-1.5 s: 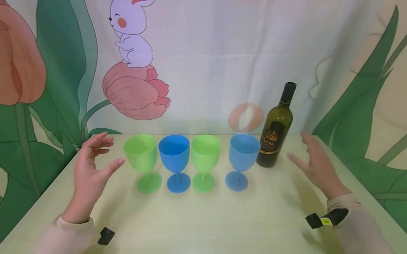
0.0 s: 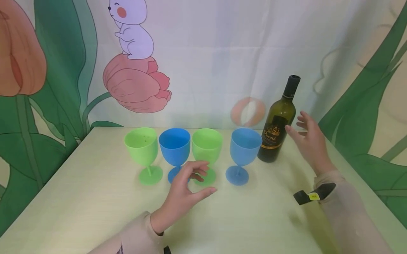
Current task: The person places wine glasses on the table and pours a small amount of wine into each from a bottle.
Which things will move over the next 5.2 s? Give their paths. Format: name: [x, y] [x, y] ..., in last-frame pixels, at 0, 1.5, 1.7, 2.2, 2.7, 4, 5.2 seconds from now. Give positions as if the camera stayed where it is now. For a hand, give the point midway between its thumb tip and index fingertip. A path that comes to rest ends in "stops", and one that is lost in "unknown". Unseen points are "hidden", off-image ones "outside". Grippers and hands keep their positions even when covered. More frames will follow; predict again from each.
dark green wine bottle: [278, 126] [278, 126] [278, 125] [278, 125] [278, 125] [279, 125] [286, 124]
left hand: [211, 172] [236, 162] [235, 159] [236, 153] [237, 151] [240, 153] [240, 154]

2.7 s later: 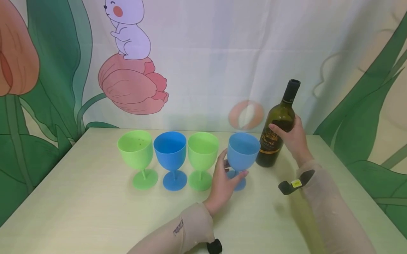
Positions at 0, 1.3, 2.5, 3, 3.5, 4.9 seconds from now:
dark green wine bottle: [277, 130] [277, 130] [285, 129] [289, 134] [292, 146] [304, 159]
right hand: [275, 118] [274, 119] [280, 118] [281, 122] [280, 134] [286, 155]

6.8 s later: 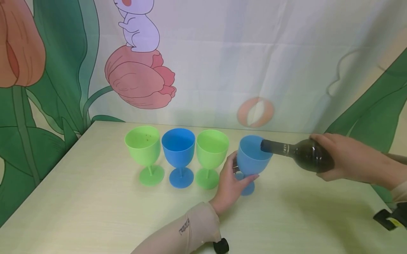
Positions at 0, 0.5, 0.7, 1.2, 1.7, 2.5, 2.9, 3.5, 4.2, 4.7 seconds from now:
dark green wine bottle: [325, 158] [326, 158] [326, 158] [325, 158] [322, 160] [326, 169] [328, 171] [329, 170] [320, 159] [309, 156]
right hand: [305, 155] [305, 155] [305, 155] [305, 155] [302, 155] [304, 163] [307, 164] [308, 156] [310, 145] [302, 143]

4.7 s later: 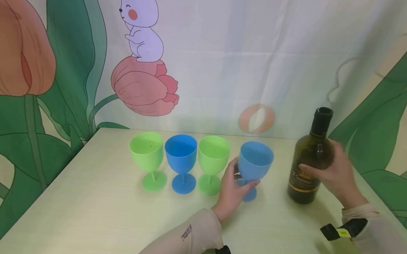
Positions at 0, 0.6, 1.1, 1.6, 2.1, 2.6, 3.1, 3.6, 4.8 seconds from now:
left hand: [247, 164] [247, 164] [249, 163] [249, 161] [249, 165] [243, 173] [237, 181] [221, 181] [211, 171]

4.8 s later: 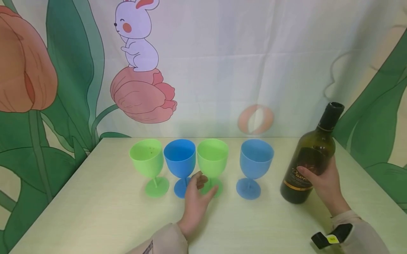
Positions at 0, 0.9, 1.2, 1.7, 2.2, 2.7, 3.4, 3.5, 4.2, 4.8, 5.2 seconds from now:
dark green wine bottle: [310, 159] [310, 160] [310, 159] [308, 156] [306, 161] [302, 168] [293, 178] [292, 180] [289, 182] stops
left hand: [211, 174] [214, 165] [215, 168] [214, 171] [214, 173] [214, 173] [214, 165] stops
right hand: [299, 152] [300, 152] [299, 152] [296, 149] [293, 154] [287, 159] [278, 170] [277, 171] [273, 174] [272, 177] [271, 179]

